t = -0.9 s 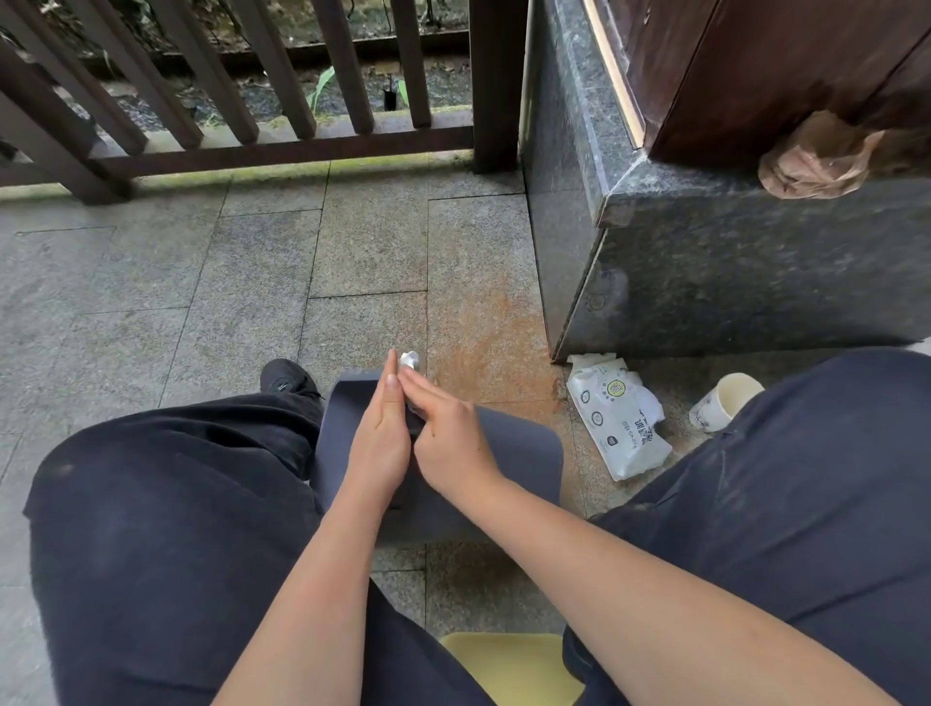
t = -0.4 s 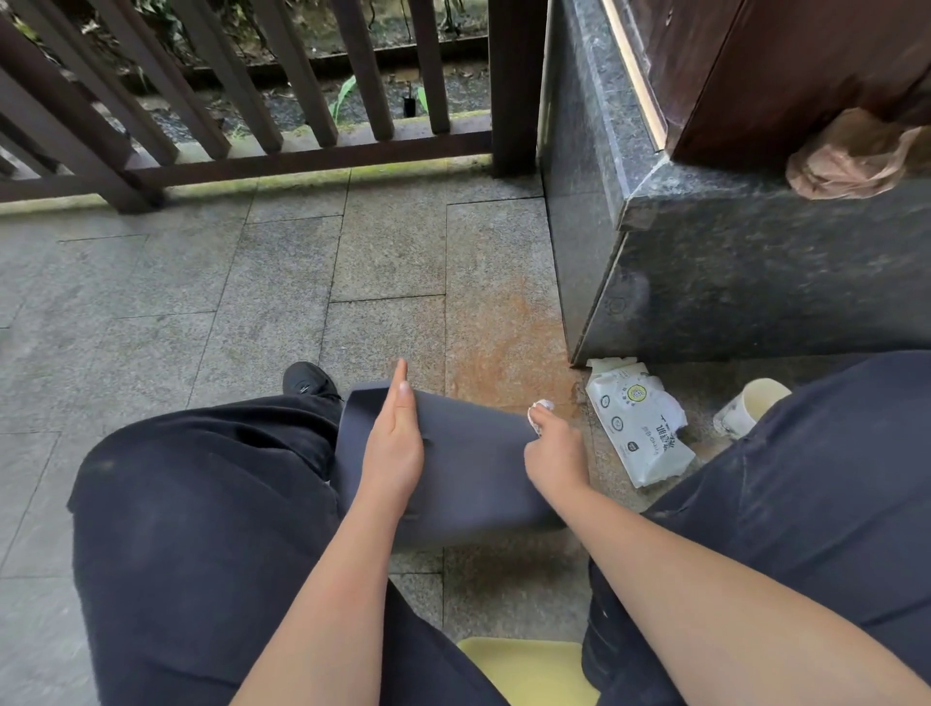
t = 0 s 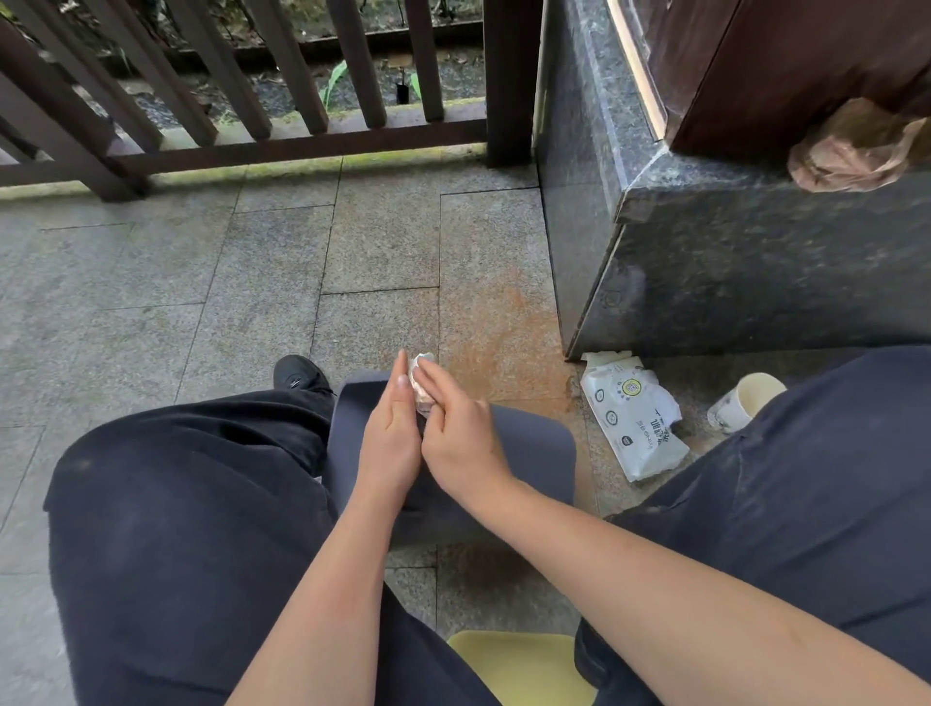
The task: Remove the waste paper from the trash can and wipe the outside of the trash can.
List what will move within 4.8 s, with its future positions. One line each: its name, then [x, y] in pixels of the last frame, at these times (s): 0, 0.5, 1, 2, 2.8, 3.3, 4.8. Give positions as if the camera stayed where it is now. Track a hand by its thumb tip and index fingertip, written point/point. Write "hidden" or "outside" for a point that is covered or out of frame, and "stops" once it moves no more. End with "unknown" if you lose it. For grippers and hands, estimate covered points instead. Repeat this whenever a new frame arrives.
crumpled white wet wipe: [422, 377] [443, 388] [529, 424] [504, 425] [521, 393] [559, 433] [447, 393]
left hand: [404, 372]/[404, 348] [424, 386]/[421, 359] [440, 384]/[438, 356] [448, 381]/[453, 354] [437, 380]/[438, 354] [439, 382]/[441, 356] [421, 383]/[420, 367]
right hand: [440, 409]/[422, 359] [464, 397]/[445, 369] [563, 450]/[536, 438] [525, 426]/[493, 407] [522, 388]/[513, 384] [567, 447]/[572, 426] [462, 420]/[449, 380]

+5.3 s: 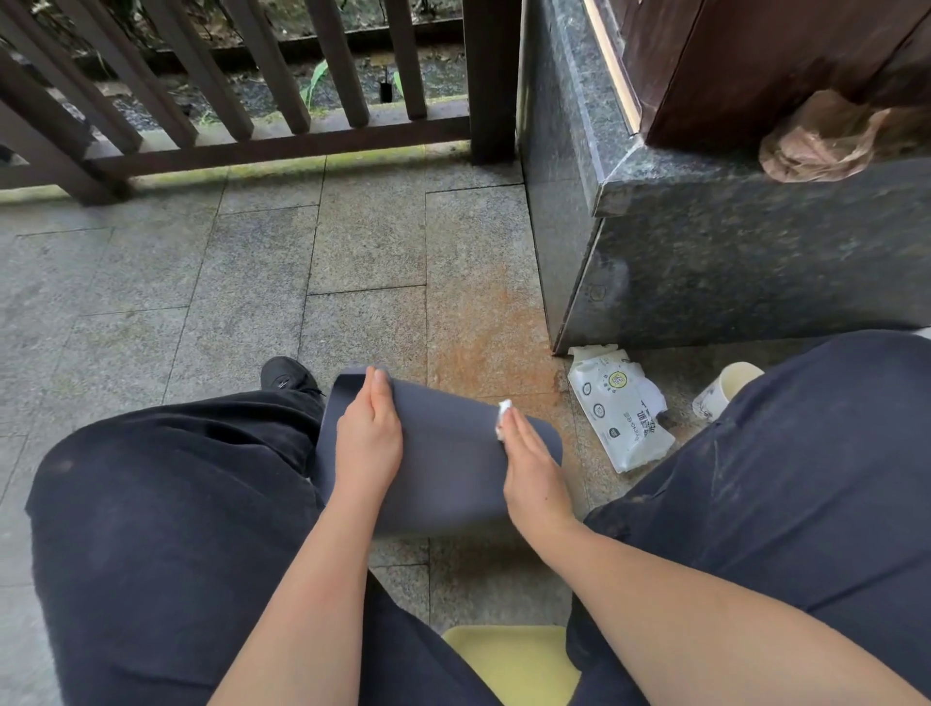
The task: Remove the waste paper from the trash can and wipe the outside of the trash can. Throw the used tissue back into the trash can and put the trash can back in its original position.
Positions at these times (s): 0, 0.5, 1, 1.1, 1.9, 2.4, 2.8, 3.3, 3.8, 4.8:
gray plastic trash can: [435, 454] [438, 469] [441, 463] [437, 429] [443, 436] [425, 398] [438, 375] [443, 378] [450, 378] [448, 244]
crumpled white wet wipe: [503, 418] [586, 434] [566, 436] [541, 424] [558, 419] [571, 380] [572, 380] [452, 347] hidden hidden
left hand: [374, 371]/[380, 373] [393, 396]/[375, 375] [405, 423]/[373, 372] [410, 410]/[384, 354] [416, 426]/[454, 373] [490, 449]/[509, 391] [527, 418]/[505, 367] [434, 414]/[370, 361] [430, 423]/[374, 365] [398, 291]/[390, 241]
right hand: [523, 455]/[508, 402] [582, 452]/[584, 435] [566, 458]/[558, 436] [553, 454]/[539, 427] [567, 423]/[545, 408] [580, 383]/[569, 360] [588, 378]/[577, 354] [457, 370]/[450, 343] [507, 397]/[515, 349] [507, 282]/[510, 231]

